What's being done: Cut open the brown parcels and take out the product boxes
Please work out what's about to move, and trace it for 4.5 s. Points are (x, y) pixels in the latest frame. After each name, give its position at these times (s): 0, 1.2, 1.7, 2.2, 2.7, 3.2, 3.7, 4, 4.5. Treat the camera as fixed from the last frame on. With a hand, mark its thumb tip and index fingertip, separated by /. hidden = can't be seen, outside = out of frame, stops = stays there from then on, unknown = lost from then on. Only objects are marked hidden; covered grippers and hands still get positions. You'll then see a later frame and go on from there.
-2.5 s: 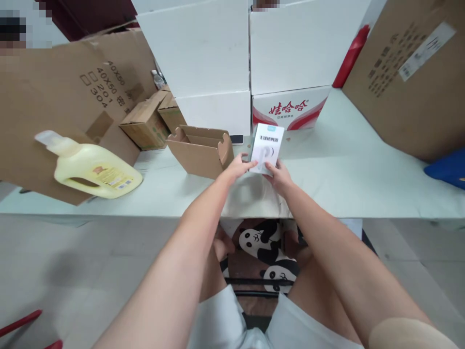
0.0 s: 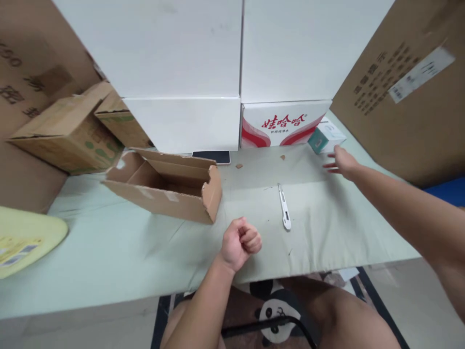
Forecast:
open plain brown carton: (166, 186) (396, 187) (363, 149) (342, 126) (338, 121) stops
brown parcel with green print: (69, 136) (69, 136) (69, 136) (69, 136) (69, 136) (69, 136) (78, 150) (84, 159) (221, 190)
left hand: (248, 216)/(237, 240) (286, 276)/(260, 273) (284, 241)/(263, 249) (279, 224)/(261, 239) (252, 221)/(242, 237) (153, 228)/(165, 244) (144, 233)/(148, 249) (155, 225)/(148, 246) (107, 239)/(111, 246)

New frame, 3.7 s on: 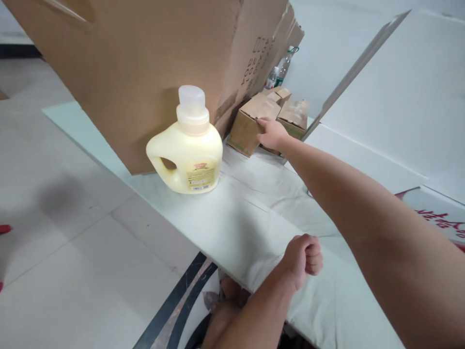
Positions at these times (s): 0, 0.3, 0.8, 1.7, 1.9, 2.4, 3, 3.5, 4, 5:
brown parcel with green print: (255, 129) (257, 138) (348, 237) (446, 329) (449, 340) outside outside outside outside outside
white utility knife: (407, 312) (407, 312) (407, 312) hidden hidden hidden outside outside outside outside
left hand: (320, 241)/(300, 250) (312, 234)/(298, 247) (268, 214)/(270, 223) (408, 306)/(375, 246) (437, 311)/(390, 272) (447, 335)/(407, 289) (454, 339)/(416, 299) (453, 343)/(417, 302) (455, 343)/(420, 301) (456, 311)/(427, 291)

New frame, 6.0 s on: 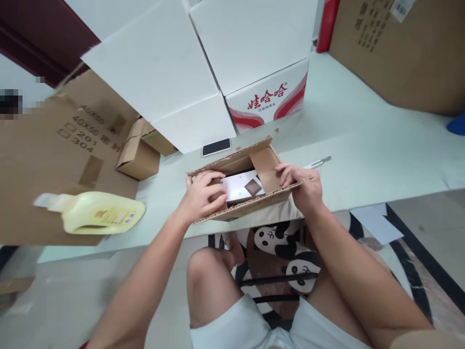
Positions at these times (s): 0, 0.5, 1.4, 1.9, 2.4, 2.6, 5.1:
brown parcel with green print: (240, 184) (229, 185) (231, 187) (215, 179) (158, 166) stops
white Super Meal chocolate box: (242, 187) (242, 187) (219, 148) (116, 81) (254, 183) (271, 179) hidden
left hand: (226, 194)/(226, 195) (202, 189)/(191, 199) (203, 158)/(206, 127) (133, 152)/(124, 121) (226, 209)/(237, 202) (239, 183)/(253, 178) (249, 195)/(255, 197)
right hand: (289, 168)/(284, 190) (279, 176)/(288, 197) (283, 170)/(277, 184) (259, 174)/(253, 172) (288, 159)/(254, 162) (299, 167)/(281, 168) unknown

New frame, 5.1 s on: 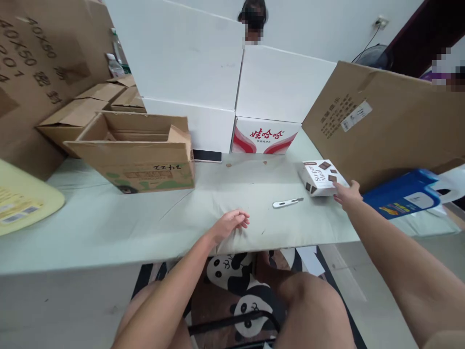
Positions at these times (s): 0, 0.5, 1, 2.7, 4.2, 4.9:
brown parcel with green print: (138, 153) (138, 153) (138, 153) (336, 162) (312, 131) (312, 131)
small taped brown parcel: (67, 124) (67, 124) (67, 124) (67, 124) (67, 124) (76, 136)
left hand: (249, 217)/(249, 220) (257, 211)/(259, 213) (224, 192)/(229, 201) (226, 206)/(230, 213) (190, 200)/(187, 200) (146, 196)/(136, 199)

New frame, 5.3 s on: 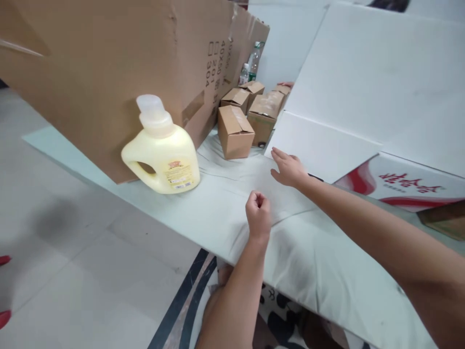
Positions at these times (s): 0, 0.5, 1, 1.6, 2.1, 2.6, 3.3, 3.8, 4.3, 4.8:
white utility knife: (448, 294) (448, 294) (448, 294) (448, 294) (458, 279) outside outside outside outside (436, 283)
small taped brown parcel: (235, 132) (228, 131) (230, 139) (361, 246) (385, 253) (420, 283) (428, 284) (430, 288) stops
left hand: (266, 202)/(263, 203) (272, 199)/(270, 200) (252, 197)/(248, 199) (339, 234)/(333, 215) (353, 236)/(342, 216) (380, 265)/(363, 243) (382, 268)/(370, 244) (384, 270)/(373, 246) (382, 268)/(372, 244) (382, 261)/(360, 233)
right hand: (272, 170)/(269, 152) (232, 151)/(230, 133) (235, 156)/(233, 143) (423, 270)/(408, 255) (458, 289)/(462, 291) outside outside outside outside (449, 297)/(441, 287)

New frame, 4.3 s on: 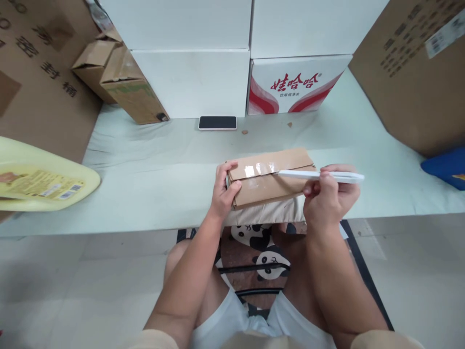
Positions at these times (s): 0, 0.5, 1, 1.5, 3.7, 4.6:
white utility knife: (318, 175) (317, 166) stops
small taped brown parcel: (270, 177) (272, 178) (273, 179) (272, 187) (277, 186) hidden
pink cartoon product box: hidden hidden (278, 182) (278, 182) (253, 178) (237, 166)
left hand: (239, 181)/(237, 165) (229, 176)/(225, 161) (231, 164)/(218, 175) (223, 180)/(224, 192) (260, 186)/(243, 159) (226, 158)/(203, 107)
right hand: (323, 169)/(325, 176) (313, 173)/(315, 167) (351, 171)/(319, 189) (327, 192)/(290, 188) (286, 215)/(285, 208) (272, 182)/(258, 162)

